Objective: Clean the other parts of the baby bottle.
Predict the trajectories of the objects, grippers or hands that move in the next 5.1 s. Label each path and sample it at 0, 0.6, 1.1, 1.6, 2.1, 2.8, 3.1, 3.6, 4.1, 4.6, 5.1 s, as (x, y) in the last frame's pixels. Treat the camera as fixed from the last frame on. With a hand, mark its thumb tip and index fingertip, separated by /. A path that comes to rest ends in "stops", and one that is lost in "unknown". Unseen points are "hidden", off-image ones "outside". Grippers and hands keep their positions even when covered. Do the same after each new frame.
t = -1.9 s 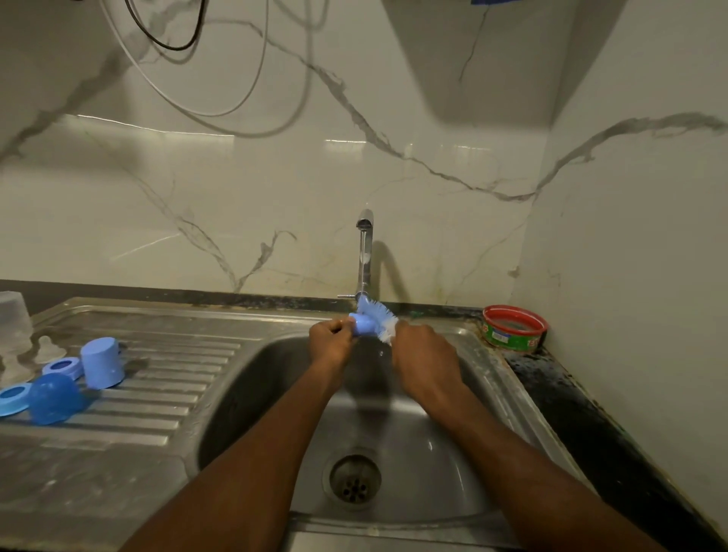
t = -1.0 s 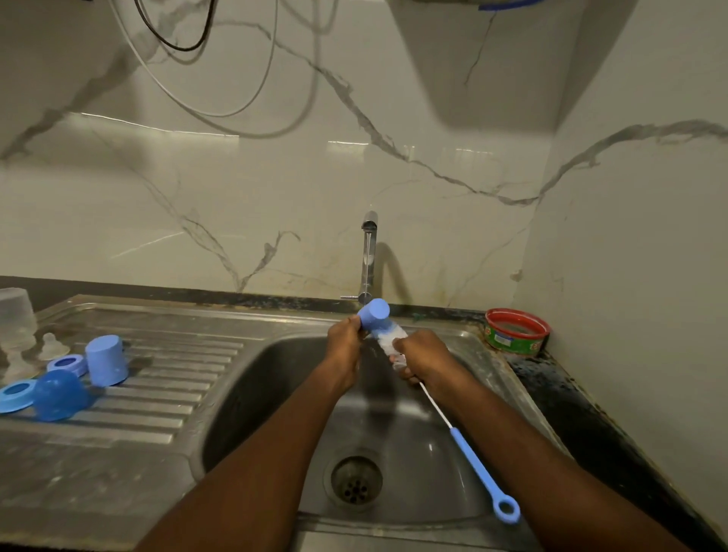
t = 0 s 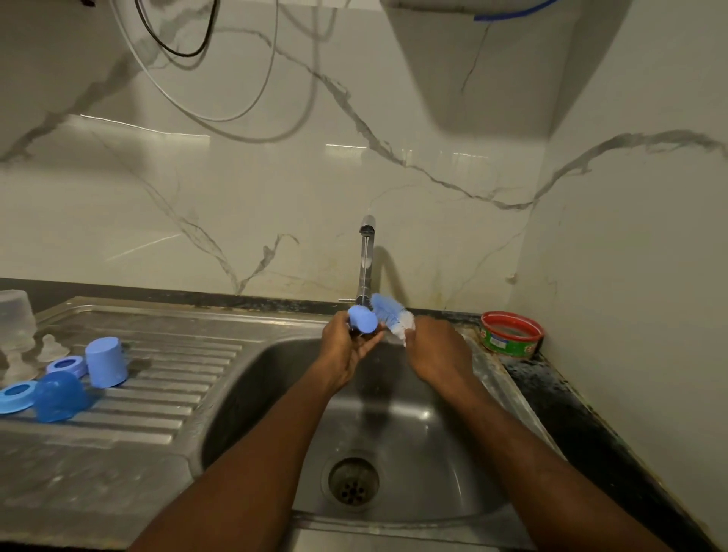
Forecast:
light blue bottle cap: (363, 319) (360, 321) (360, 331) (358, 352) (363, 344) (353, 343) (366, 348) (370, 339) (365, 336) stops
blue and white bottle brush: (402, 324) (438, 337) (429, 343) (427, 349) (398, 352) (390, 349) (398, 350) (399, 344) (395, 344) (397, 341) (390, 339)
left hand: (353, 315)/(365, 317) (374, 329)/(361, 309) (371, 342)/(367, 316) (359, 357)/(364, 338) (373, 358)/(370, 334) (366, 358)/(353, 326) (368, 360)/(373, 338) (368, 356)/(375, 322) (369, 354)/(374, 322) (368, 349)/(375, 315) (364, 350)/(368, 313)
right hand: (411, 329)/(415, 324) (447, 341)/(449, 340) (435, 343)/(442, 339) (429, 349)/(436, 339) (400, 355)/(407, 347) (395, 351)/(400, 340) (402, 351)/(408, 340) (403, 347)/(410, 334) (398, 348)/(407, 331) (399, 345)/(405, 329) (395, 344)/(401, 331)

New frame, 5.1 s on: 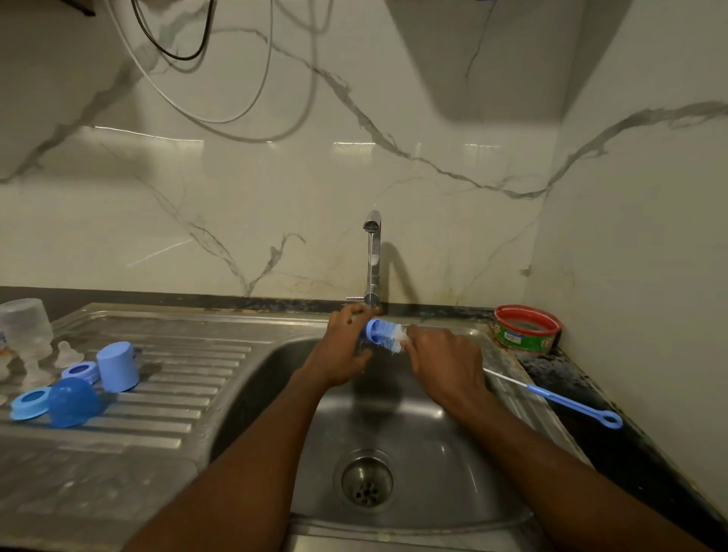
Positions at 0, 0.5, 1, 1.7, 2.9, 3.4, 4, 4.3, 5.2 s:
light blue bottle cap: (373, 331) (368, 329) (373, 333) (363, 337) (369, 333) (373, 338) (370, 340) (358, 325) (370, 340)
blue and white bottle brush: (399, 337) (394, 332) (399, 338) (395, 341) (398, 338) (396, 342) (392, 342) (403, 330) (432, 333)
left hand: (373, 348)/(376, 311) (376, 348)/(373, 316) (385, 359)/(379, 316) (376, 348)/(365, 324) (376, 344)/(371, 320) (379, 348)/(368, 322) (380, 357)/(374, 321) (373, 338)/(359, 312) (380, 351)/(365, 324)
right hand: (404, 342)/(410, 328) (400, 336)/(402, 319) (401, 337)/(410, 327) (398, 342)/(406, 330) (405, 343)/(412, 328) (401, 344)/(407, 329) (399, 346)/(402, 333) (409, 332)/(417, 327) (433, 333)/(442, 330)

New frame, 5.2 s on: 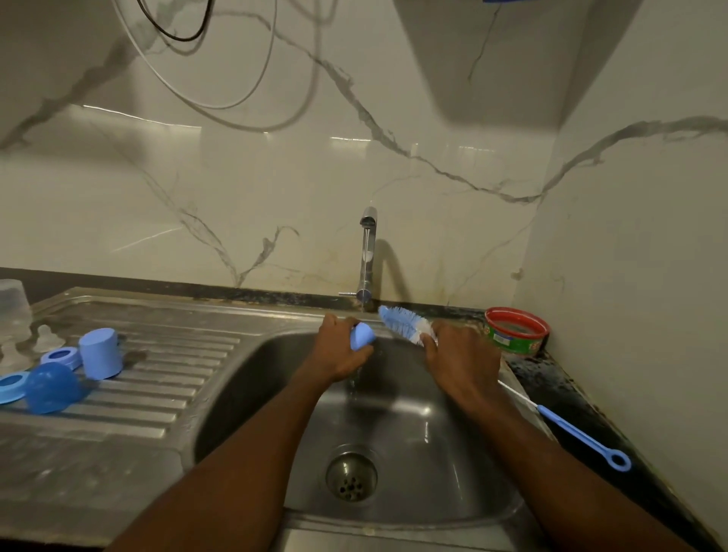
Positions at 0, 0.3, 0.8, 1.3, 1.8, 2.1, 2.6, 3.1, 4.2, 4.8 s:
light blue bottle cap: (361, 336) (358, 338) (359, 327) (364, 325) (361, 336) (374, 340) (358, 332) (358, 337) (359, 345) (359, 364)
blue and white bottle brush: (423, 331) (421, 332) (423, 332) (422, 333) (423, 333) (424, 334) (424, 333) (426, 334) (418, 356) (415, 354)
left hand: (370, 347)/(356, 320) (367, 353)/(358, 324) (368, 347)/(355, 318) (369, 345)/(357, 317) (373, 341)/(360, 322) (384, 345)/(377, 321) (366, 343)/(353, 325) (366, 353)/(353, 330) (367, 357)/(363, 330) (361, 373)/(359, 355)
right hand: (424, 331)/(433, 329) (423, 332)/(433, 332) (426, 332)/(433, 330) (424, 333)/(433, 331) (424, 332)/(433, 330) (425, 333)/(433, 330) (425, 331)/(433, 329) (425, 331)/(434, 327) (419, 353)/(432, 349) (420, 356)/(428, 351)

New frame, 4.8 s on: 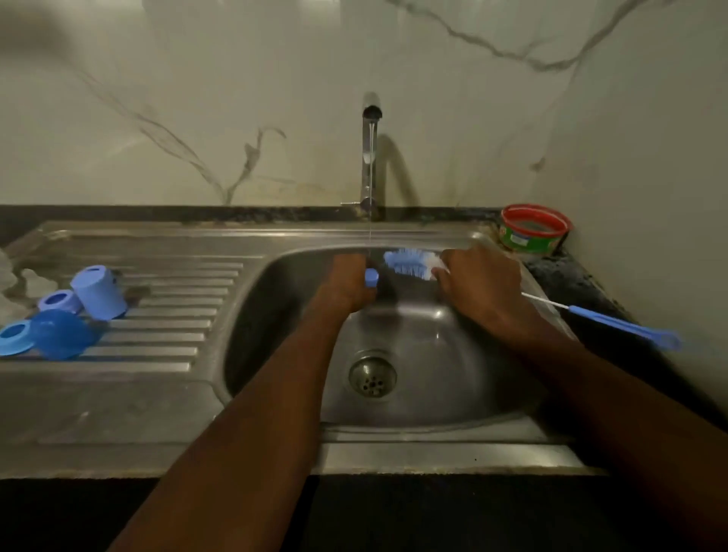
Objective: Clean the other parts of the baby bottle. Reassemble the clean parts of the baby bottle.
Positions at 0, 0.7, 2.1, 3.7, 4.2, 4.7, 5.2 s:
light blue bottle cap: (371, 278) (342, 242) (359, 177) (339, 220) (167, 243) (126, 252) (119, 247)
blue and white bottle brush: (433, 266) (426, 258) (439, 202) (571, 281) stops
left hand: (374, 286)/(370, 269) (349, 252)/(346, 250) (370, 188)/(359, 170) (350, 223)/(341, 211) (89, 214)/(92, 216) outside outside
right hand: (437, 266)/(444, 260) (432, 271)/(444, 276) (447, 191)/(457, 205) (347, 250)/(364, 223) (161, 252)/(170, 234) (114, 262)/(149, 232) outside

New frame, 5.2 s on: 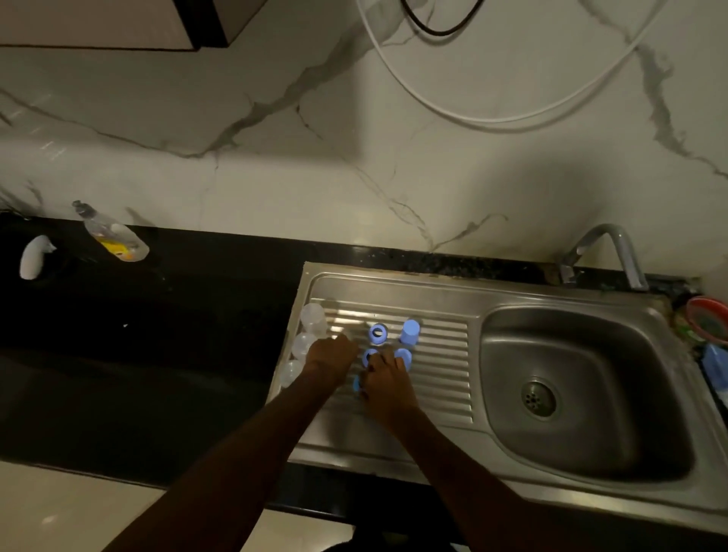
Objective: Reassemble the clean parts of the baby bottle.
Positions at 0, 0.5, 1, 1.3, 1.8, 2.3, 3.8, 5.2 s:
sky blue bottle collar ring: (358, 385) (357, 384) (414, 361) (548, 245) (536, 259) (487, 285) (439, 341) (418, 340)
clear bottle nipple: hidden hidden (372, 364) (424, 258) (437, 240) (410, 266) (433, 357) (425, 355)
left hand: (342, 363)/(345, 343) (339, 362)/(342, 354) (380, 349)/(375, 359) (425, 265)/(429, 264) (423, 246)/(437, 237) (414, 270)/(413, 262) (427, 348)/(433, 353) (425, 346)/(414, 358)
right hand: (366, 401)/(371, 394) (367, 389)/(367, 387) (414, 357)/(425, 348) (543, 264)/(544, 240) (554, 276)/(553, 251) (498, 299)/(495, 279) (434, 351)/(449, 342) (433, 347)/(435, 355)

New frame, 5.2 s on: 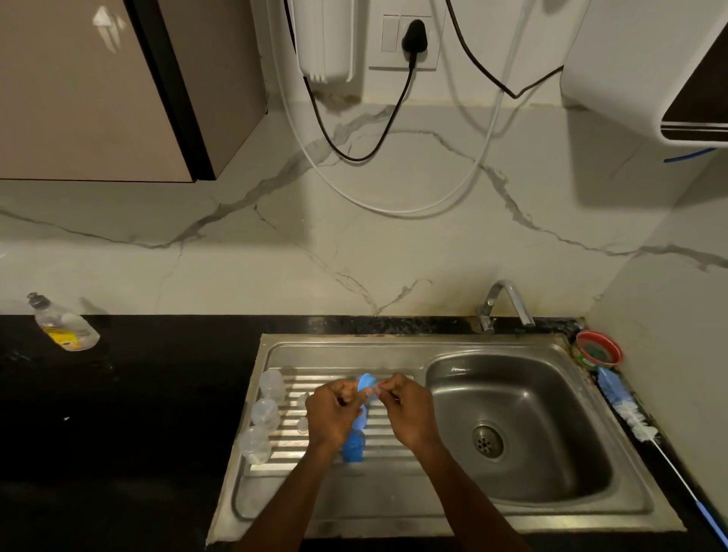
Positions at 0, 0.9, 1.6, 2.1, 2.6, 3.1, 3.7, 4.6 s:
sky blue bottle collar ring: (366, 385) (368, 387) (359, 388) (341, 407) (340, 413) (383, 353) (398, 383) (375, 384)
clear bottle nipple: (371, 393) (376, 393) (369, 390) (348, 407) (349, 413) (395, 358) (412, 384) (391, 384)
clear baby bottle body: (255, 445) (255, 445) (255, 445) (246, 456) (238, 466) (316, 383) (334, 383) (345, 389)
left hand: (371, 386)/(363, 400) (367, 392)/(366, 397) (351, 390)/(346, 399) (277, 435)/(225, 420) (253, 455)/(240, 433) (311, 400)/(313, 367) (340, 409)/(341, 382) (346, 405)/(342, 373)
right hand: (378, 388)/(381, 395) (377, 395)/(379, 390) (355, 396)/(357, 377) (341, 414)/(337, 404) (334, 420)/(341, 402) (387, 356)/(386, 352) (405, 379)/(407, 375) (374, 395)/(374, 372)

